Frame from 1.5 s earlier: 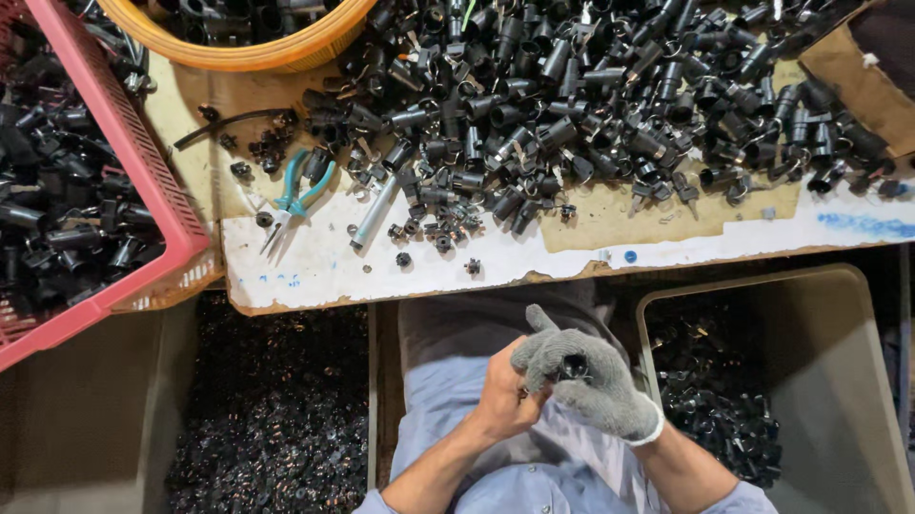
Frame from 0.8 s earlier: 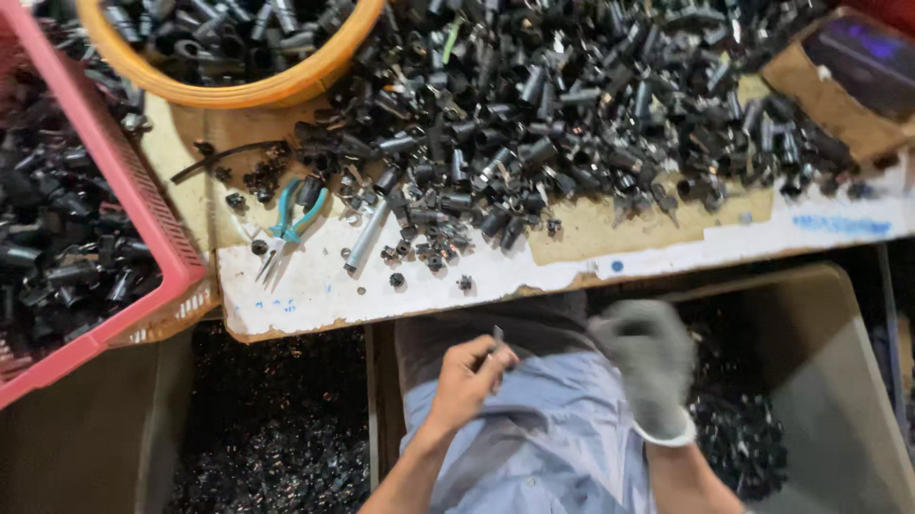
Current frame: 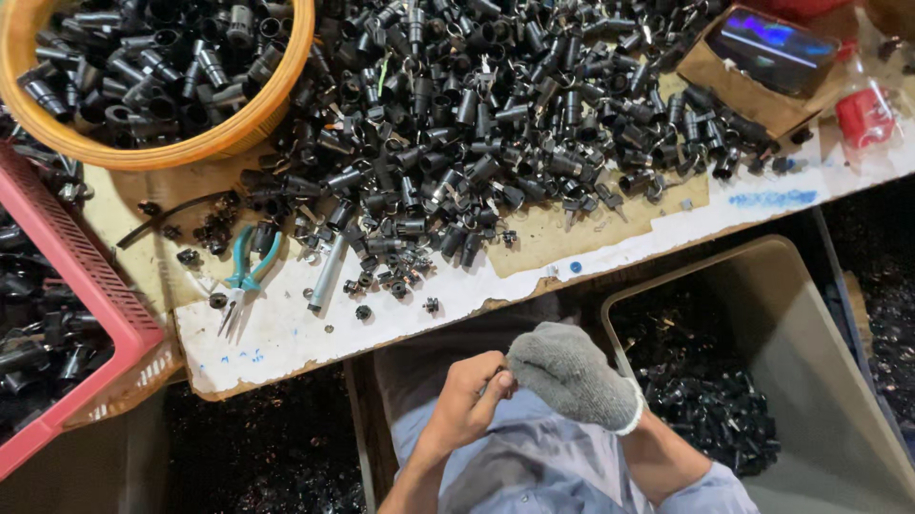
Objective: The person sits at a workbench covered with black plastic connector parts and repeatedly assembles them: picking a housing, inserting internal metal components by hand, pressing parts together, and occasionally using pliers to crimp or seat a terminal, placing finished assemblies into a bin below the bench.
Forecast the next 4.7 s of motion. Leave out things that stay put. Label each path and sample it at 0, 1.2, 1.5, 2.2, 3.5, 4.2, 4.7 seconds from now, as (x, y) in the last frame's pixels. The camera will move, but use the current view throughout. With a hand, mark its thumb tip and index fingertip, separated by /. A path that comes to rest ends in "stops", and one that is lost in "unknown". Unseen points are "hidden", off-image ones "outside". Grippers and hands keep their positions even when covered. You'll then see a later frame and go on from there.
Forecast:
black lock housing with keys: (526, 367) (546, 365) (539, 363) (551, 361) (537, 389) (570, 356) hidden
small black contact cap: (432, 306) (432, 306) (432, 306) (432, 311) (535, 386) (563, 353) hidden
thin metal pick tool: hidden hidden hidden hidden (507, 397) (403, 329) (333, 283)
left hand: (514, 370)/(510, 384) (523, 387)/(535, 368) (539, 372)/(536, 337) (441, 312)/(427, 298) (529, 394)/(529, 381) (448, 334)/(448, 316) (345, 287)/(336, 273)
right hand: (517, 376)/(522, 370) (526, 401)/(517, 380) (531, 395)/(520, 370) (520, 360)/(533, 336) (530, 396)/(512, 347) (587, 354)/(577, 329) (612, 294)/(614, 282)

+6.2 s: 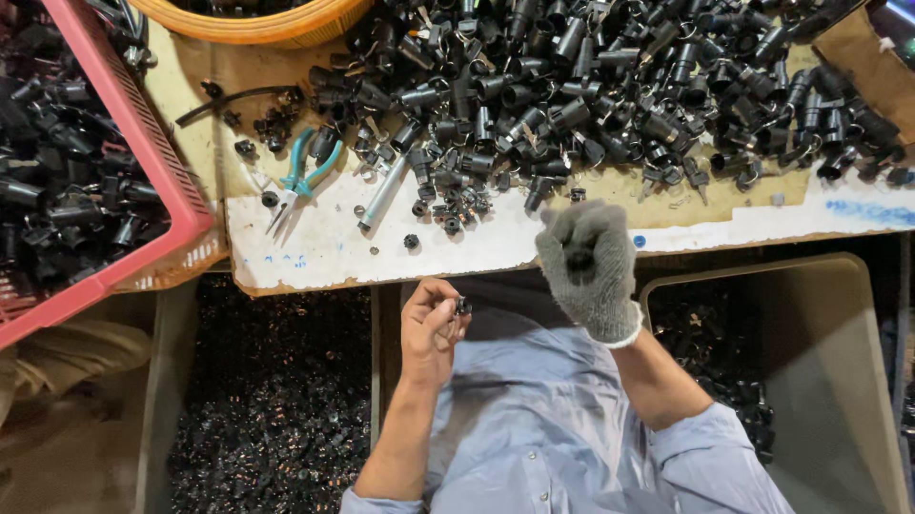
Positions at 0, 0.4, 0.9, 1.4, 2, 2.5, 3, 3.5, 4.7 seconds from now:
black lock housing with keys: (579, 261) (585, 288) hidden hidden hidden hidden hidden hidden hidden
black lock housing with keys: hidden hidden hidden hidden (618, 146) (571, 253) (570, 278) hidden hidden
small black contact cap: (463, 306) (468, 315) (428, 313) (421, 328) (468, 319) (468, 318) (472, 320) hidden (476, 322)
left hand: (448, 302)/(450, 295) (457, 309)/(455, 305) (415, 310)/(420, 303) (408, 323)/(409, 323) (457, 315)/(456, 315) (458, 315)/(455, 315) (463, 315)/(460, 315) (453, 307)/(457, 306) (469, 314)/(466, 317)
right hand: (544, 236)/(575, 236) (551, 249)/(572, 262) (509, 375)/(479, 353) (409, 252)/(390, 219) (572, 162)/(581, 118) (542, 251)/(561, 235) (529, 252)/(548, 250) (292, 346)/(225, 306) (529, 174)/(523, 142)

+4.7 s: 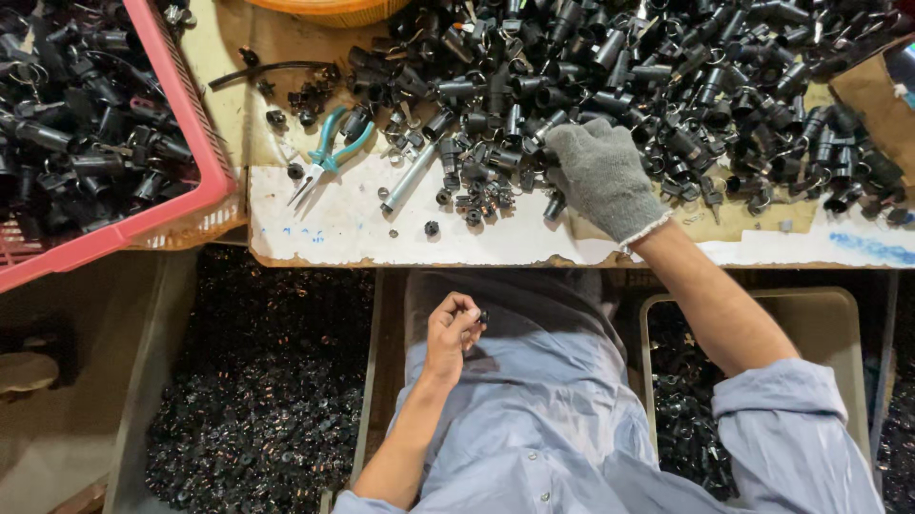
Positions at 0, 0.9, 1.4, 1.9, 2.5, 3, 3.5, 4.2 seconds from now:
black lock housing with keys: (552, 131) (604, 209) (606, 256) (611, 289) (576, 291) (577, 314) (584, 303) (589, 297)
left hand: (475, 308)/(473, 311) (469, 303)/(466, 306) (473, 305)/(471, 305) (472, 304)/(470, 305) (525, 310)/(520, 284) (559, 336)/(571, 313) (556, 335)/(548, 323) (568, 319)/(562, 334)
right hand: (553, 176)/(552, 143) (565, 185)/(592, 184) (579, 247)/(594, 231) (580, 252)/(590, 265) (551, 289)/(570, 274) (563, 346)/(550, 310) (568, 328)/(555, 298) (619, 296)/(576, 284)

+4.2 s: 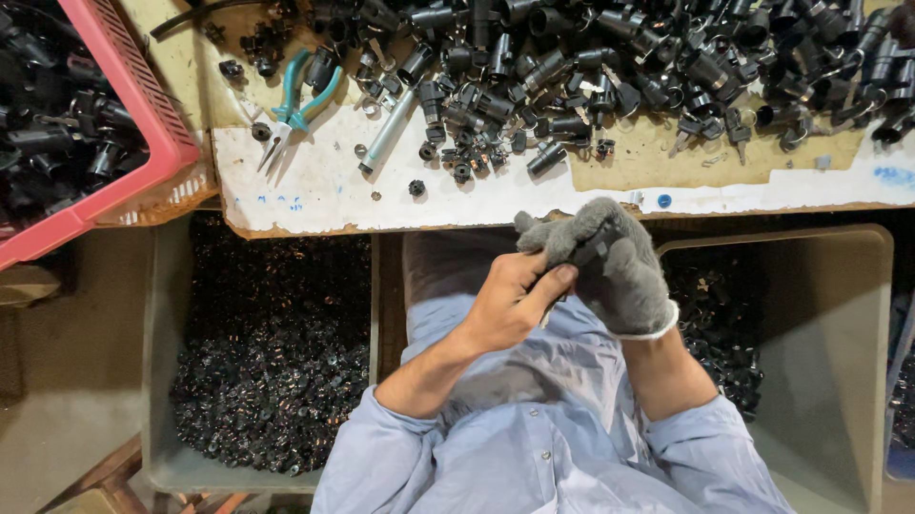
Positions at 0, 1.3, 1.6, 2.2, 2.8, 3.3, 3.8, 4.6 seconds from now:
black lock housing with keys: (592, 250) (594, 320) (673, 296) (539, 296) (534, 294) (548, 302) (599, 277) (576, 289)
thin metal pick tool: (550, 304) hidden (494, 290) (494, 267) (492, 263) (511, 295) (549, 288) hidden
left hand: (569, 273)/(564, 289) (554, 317)/(552, 306) (521, 293)/(519, 293) (497, 267)/(508, 283) (497, 261)/(510, 274) (531, 306)/(531, 295) (551, 291)/(544, 290) (553, 305)/(561, 309)
right hand: (624, 251)/(577, 237) (564, 345)/(583, 330) (603, 293)/(612, 284) (529, 306)/(531, 297) (516, 302)/(528, 296) (538, 311)/(546, 301) (622, 226)/(613, 237) (590, 306)/(570, 294)

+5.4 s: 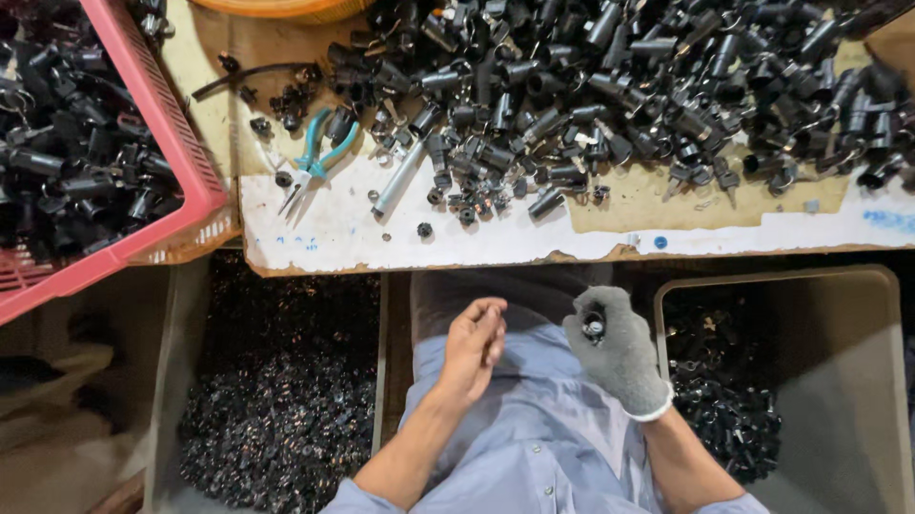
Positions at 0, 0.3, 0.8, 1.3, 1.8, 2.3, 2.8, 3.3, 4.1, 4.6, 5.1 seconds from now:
black lock housing with keys: (593, 326) (574, 320) (567, 326) (557, 334) (613, 334) hidden hidden hidden hidden hidden hidden
black lock housing with keys: hidden hidden hidden hidden hidden hidden (543, 130) (621, 250) (599, 297) (599, 288) (617, 308)
small black contact cap: hidden (509, 305) (528, 316) (559, 331) (603, 331) hidden hidden hidden hidden hidden hidden
thin metal pick tool: hidden hidden hidden (530, 336) hidden hidden hidden hidden (566, 307) hidden hidden
left hand: (493, 305)/(506, 303) (501, 302)/(518, 285) (520, 319)/(529, 303) (556, 340)/(556, 325) (536, 272)/(533, 264) (466, 211)/(462, 203) (463, 210)/(458, 203) (483, 207)/(483, 196) (579, 323)/(584, 305) (575, 301)/(572, 278) (511, 209)/(510, 197)
right hand: (570, 320)/(589, 299) (554, 317)/(569, 290) (547, 326)/(560, 296) (549, 338)/(548, 296) (640, 318)/(626, 310) (684, 277)/(690, 266) (553, 138)/(551, 115) (590, 215)/(601, 232) (633, 304)/(589, 280) (605, 312)/(575, 286) (575, 302)/(597, 297)

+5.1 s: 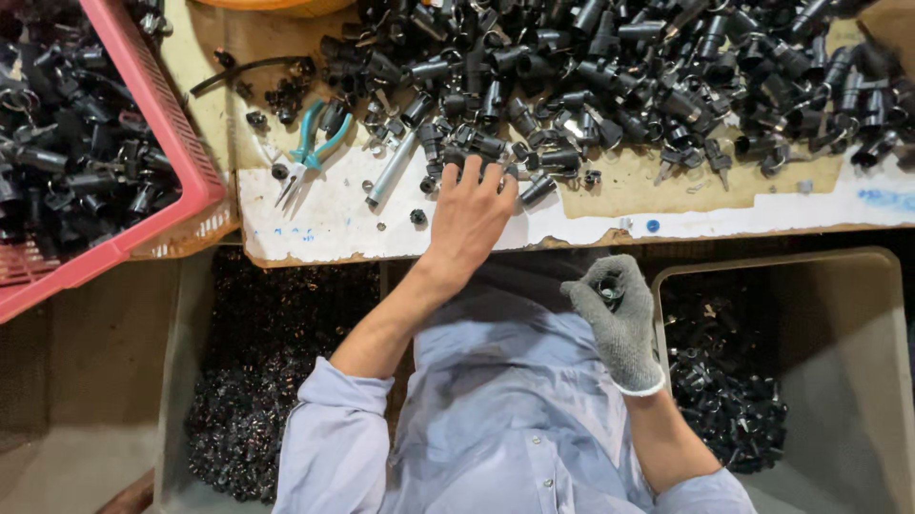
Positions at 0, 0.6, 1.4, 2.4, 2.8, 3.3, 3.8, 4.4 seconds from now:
black lock housing with keys: (610, 293) (568, 234) (557, 254) (587, 291) (595, 287) (588, 276) (574, 306) (555, 319)
small black contact cap: hidden hidden (538, 251) (545, 286) (540, 265) (556, 264) (550, 295) (554, 314)
thin metal pick tool: hidden hidden hidden hidden hidden (533, 277) (514, 301) (521, 316)
left hand: (504, 198)/(502, 186) (496, 200)/(504, 183) (544, 268)/(553, 229) (544, 305)/(537, 285) (532, 276)/(530, 244) (534, 291)/(561, 266) (544, 295)/(537, 286) (547, 315)/(552, 302)
right hand: (569, 288)/(590, 283) (543, 235)/(554, 221) (556, 248)/(545, 239) (547, 302)/(549, 271) (557, 287)/(560, 262) (562, 275)/(564, 260) (555, 301)/(568, 259) (544, 325)/(545, 268)

